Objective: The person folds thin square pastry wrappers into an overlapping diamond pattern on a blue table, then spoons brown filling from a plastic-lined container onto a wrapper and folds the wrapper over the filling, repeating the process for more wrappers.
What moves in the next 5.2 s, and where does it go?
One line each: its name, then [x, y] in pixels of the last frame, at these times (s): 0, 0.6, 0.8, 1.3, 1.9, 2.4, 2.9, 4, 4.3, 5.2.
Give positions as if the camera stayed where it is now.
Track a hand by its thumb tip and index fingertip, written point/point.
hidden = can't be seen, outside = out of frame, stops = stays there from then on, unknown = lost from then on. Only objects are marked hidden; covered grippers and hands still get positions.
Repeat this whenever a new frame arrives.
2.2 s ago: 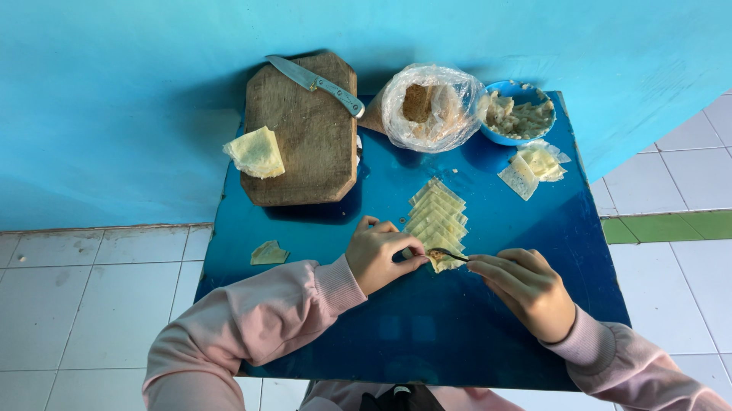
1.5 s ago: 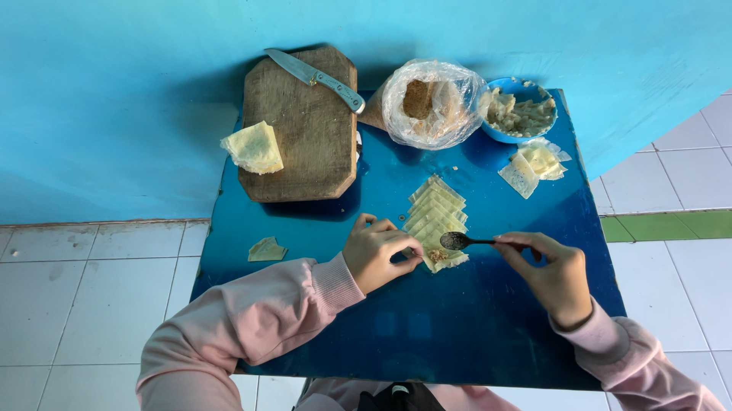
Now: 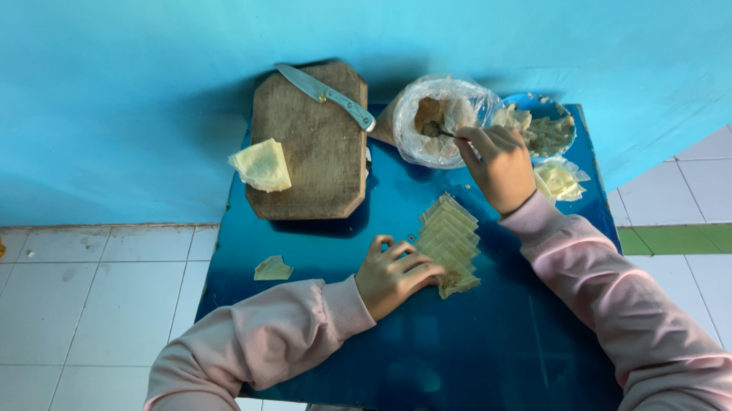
left hand: [438, 284]/[441, 270] [432, 283]/[441, 278] [431, 283]/[441, 278] [431, 296]/[441, 282] [431, 296]/[438, 284] [428, 298]/[437, 282] [430, 294]/[446, 277] [444, 283]/[438, 274] stops
right hand: [457, 142]/[461, 136] [480, 286]/[474, 271] [481, 289]/[476, 278] [467, 282]/[463, 268] [456, 291]/[453, 277] [461, 295]/[455, 279] [464, 300]/[453, 280] [461, 285]/[456, 271] [465, 292]/[456, 276] [461, 279]/[460, 267]

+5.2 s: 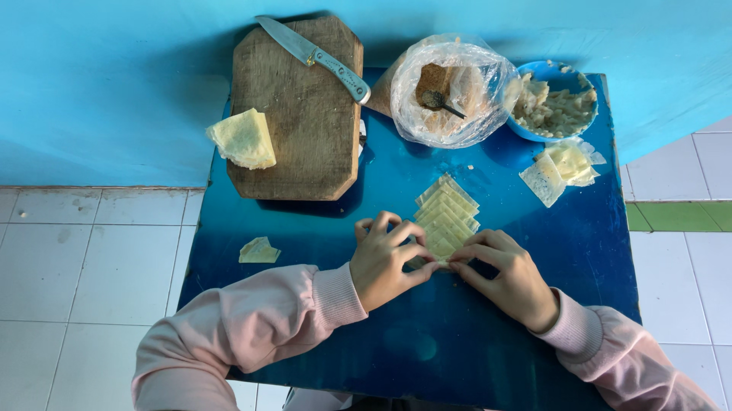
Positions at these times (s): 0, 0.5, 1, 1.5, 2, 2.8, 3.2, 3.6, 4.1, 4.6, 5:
thin pale yellow pastry wrapper: [444, 263] [441, 264] [442, 260] [442, 258] [441, 256] [446, 254] [445, 248] [446, 242] [447, 232] [508, 262] outside
left hand: [435, 270]/[424, 265] [431, 265]/[424, 260] [431, 269]/[425, 264] [432, 264]/[421, 255] [435, 261]/[426, 245] [436, 262]/[438, 249] [437, 253]/[431, 244] [437, 250]/[436, 238] [427, 256]/[438, 228] [427, 253]/[431, 229] [413, 243]/[424, 230]
right hand: [457, 269]/[456, 257] [460, 280]/[455, 265] [456, 275]/[456, 263] [458, 261]/[456, 253] [457, 263]/[446, 251] [456, 262]/[452, 247] [455, 261]/[451, 243] [456, 257]/[451, 236] [455, 245]/[453, 229] [535, 277]/[518, 268] outside/[533, 406]

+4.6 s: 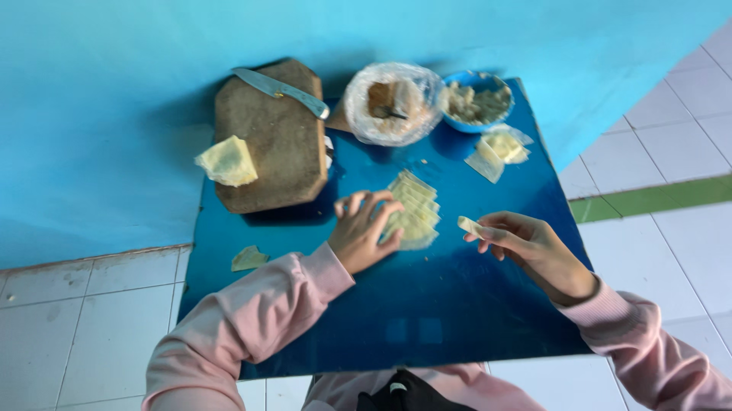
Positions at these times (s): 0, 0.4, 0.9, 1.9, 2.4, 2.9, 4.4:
small black spoon: [392, 113] [392, 113] [392, 113] [392, 113] [392, 113] [392, 113] [393, 96]
thin pale yellow pastry wrapper: [469, 226] [527, 378] hidden hidden hidden hidden hidden
left hand: [400, 231]/[398, 208] [386, 226]/[393, 209] [384, 219]/[389, 204] [402, 240]/[410, 228] [389, 254]/[391, 232] [395, 234]/[398, 230] [393, 244]/[398, 239]
right hand: [491, 232]/[479, 231] [536, 380]/[525, 364] [474, 290]/[470, 290] [456, 240]/[460, 235] [483, 266]/[484, 256] [516, 238]/[510, 222] [397, 93]/[396, 93]

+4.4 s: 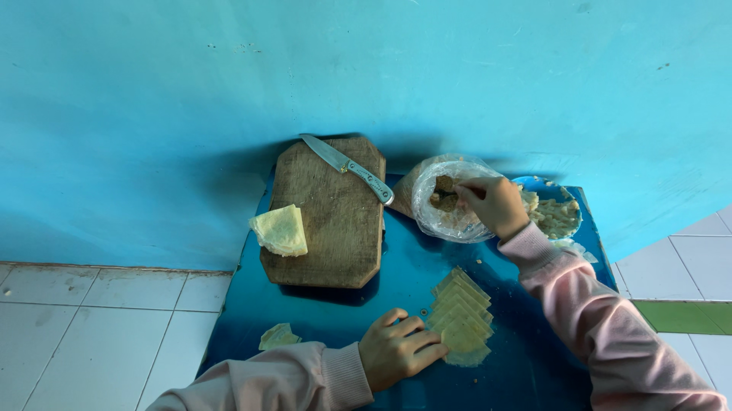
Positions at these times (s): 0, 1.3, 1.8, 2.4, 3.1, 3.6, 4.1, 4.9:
small black spoon: [453, 191] [451, 202] [467, 193] [487, 331] [474, 348] [487, 342] [500, 301] [445, 205]
right hand: [458, 189]/[456, 187] [456, 198]/[450, 190] [480, 188]/[479, 181] [512, 333]/[502, 324] [507, 373]/[489, 353] [513, 350]/[504, 338] [528, 315]/[522, 298] [483, 305]/[481, 291]

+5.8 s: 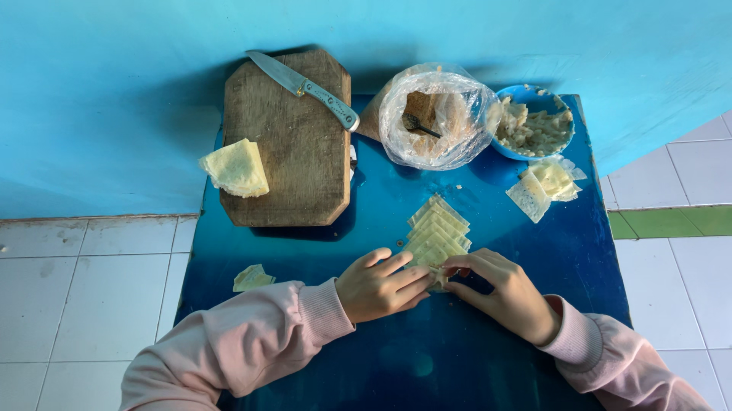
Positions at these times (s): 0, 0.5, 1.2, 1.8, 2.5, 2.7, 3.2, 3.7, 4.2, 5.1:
thin pale yellow pastry wrapper: [440, 276] [439, 279] [441, 279] [440, 270] [434, 270] [433, 271] [435, 270] [434, 267] [434, 266] [428, 261]
left hand: [425, 294]/[429, 276] [423, 297]/[428, 277] [425, 300]/[431, 277] [432, 278]/[428, 272] [423, 280]/[425, 273] [418, 281]/[424, 274] [424, 284]/[423, 271] [426, 272]/[413, 264] [423, 271]/[421, 263] [419, 257]/[409, 259]
right hand: [449, 289]/[447, 267] [455, 292]/[443, 275] [468, 297]/[449, 279] [452, 279]/[447, 270] [442, 282]/[445, 269] [442, 284]/[444, 266] [451, 276]/[446, 263] stops

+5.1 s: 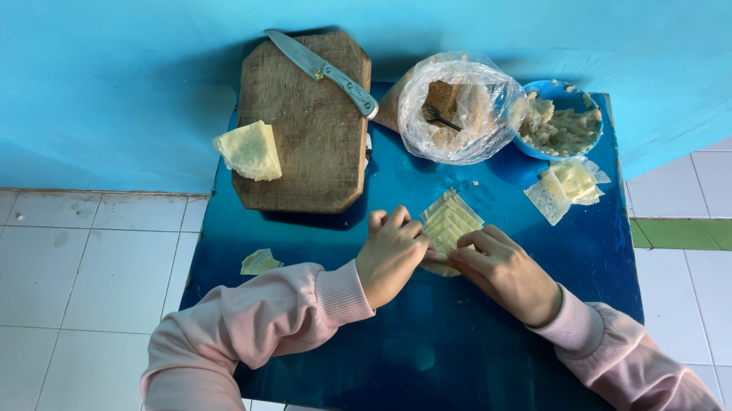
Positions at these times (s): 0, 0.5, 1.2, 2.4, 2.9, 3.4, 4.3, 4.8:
thin pale yellow pastry wrapper: [437, 257] [439, 255] [445, 254] [449, 233] [444, 221] [530, 268] hidden hidden
left hand: [428, 252]/[418, 253] [434, 255]/[422, 251] [442, 259]/[436, 251] [434, 257]/[438, 241] [429, 276]/[426, 260] [439, 267]/[435, 260] [411, 253]/[415, 248] [413, 253]/[414, 252]
right hand: [457, 270]/[456, 257] [460, 260]/[452, 251] [457, 268]/[451, 250] [462, 247]/[454, 225] [458, 232]/[455, 217] [548, 287]/[543, 270] [520, 296]/[507, 277] [525, 265]/[514, 247]

